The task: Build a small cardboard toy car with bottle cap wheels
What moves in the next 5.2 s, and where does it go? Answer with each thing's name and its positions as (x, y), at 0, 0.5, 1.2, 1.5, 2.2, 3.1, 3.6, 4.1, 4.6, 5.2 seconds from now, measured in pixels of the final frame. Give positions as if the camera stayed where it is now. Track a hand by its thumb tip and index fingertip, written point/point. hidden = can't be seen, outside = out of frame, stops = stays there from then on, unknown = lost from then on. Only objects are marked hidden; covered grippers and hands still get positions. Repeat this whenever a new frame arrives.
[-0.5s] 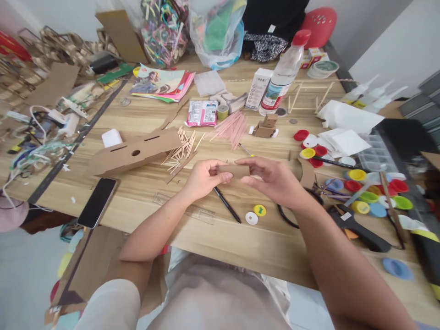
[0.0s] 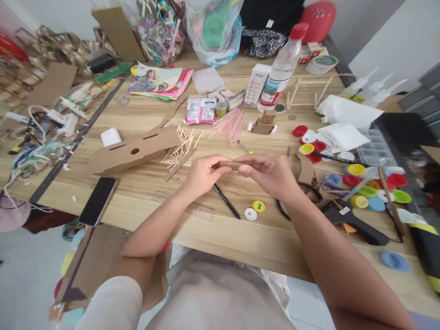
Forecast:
left hand: (232, 169)/(232, 166) (233, 163)/(235, 165) (236, 160)/(236, 161) (229, 156)/(230, 152) (227, 159)/(229, 157) (228, 169)/(232, 153) (231, 161)/(228, 145) (231, 168)/(231, 156) (230, 169)/(224, 157) (236, 168)/(224, 172)
right hand: (232, 169)/(230, 167) (234, 162)/(234, 167) (234, 160)/(234, 164) (236, 160)/(234, 158) (232, 166)/(227, 155) (232, 166)/(226, 157) (233, 163)/(231, 155) (230, 170)/(228, 156) (229, 172)/(227, 164) (226, 170)/(235, 163)

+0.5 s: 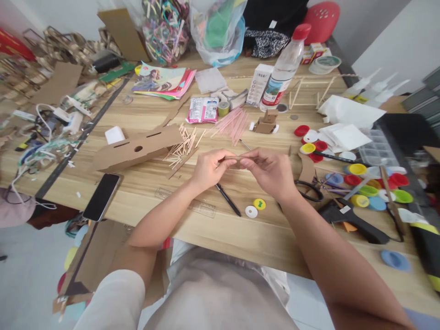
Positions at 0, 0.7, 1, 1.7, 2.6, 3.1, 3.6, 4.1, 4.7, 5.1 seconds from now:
small cardboard rectangle: (235, 159) (234, 157) (234, 156) (234, 159) (235, 160) (234, 154) (232, 165) (233, 164) (232, 166) (230, 171)
left hand: (234, 161)/(237, 163) (237, 158)/(238, 159) (231, 154)/(232, 150) (228, 158)/(231, 155) (230, 167)/(234, 151) (233, 159)/(230, 144) (233, 166)/(232, 154) (232, 166)/(226, 155) (238, 166)/(226, 170) (236, 165)/(222, 174)
right hand: (236, 159)/(236, 164) (235, 158)/(235, 162) (238, 158)/(236, 156) (233, 164)/(229, 153) (234, 164)/(228, 156) (235, 161)/(232, 153) (232, 168)/(229, 154) (231, 170)/(229, 162) (228, 167)/(237, 160) (227, 169)/(233, 168)

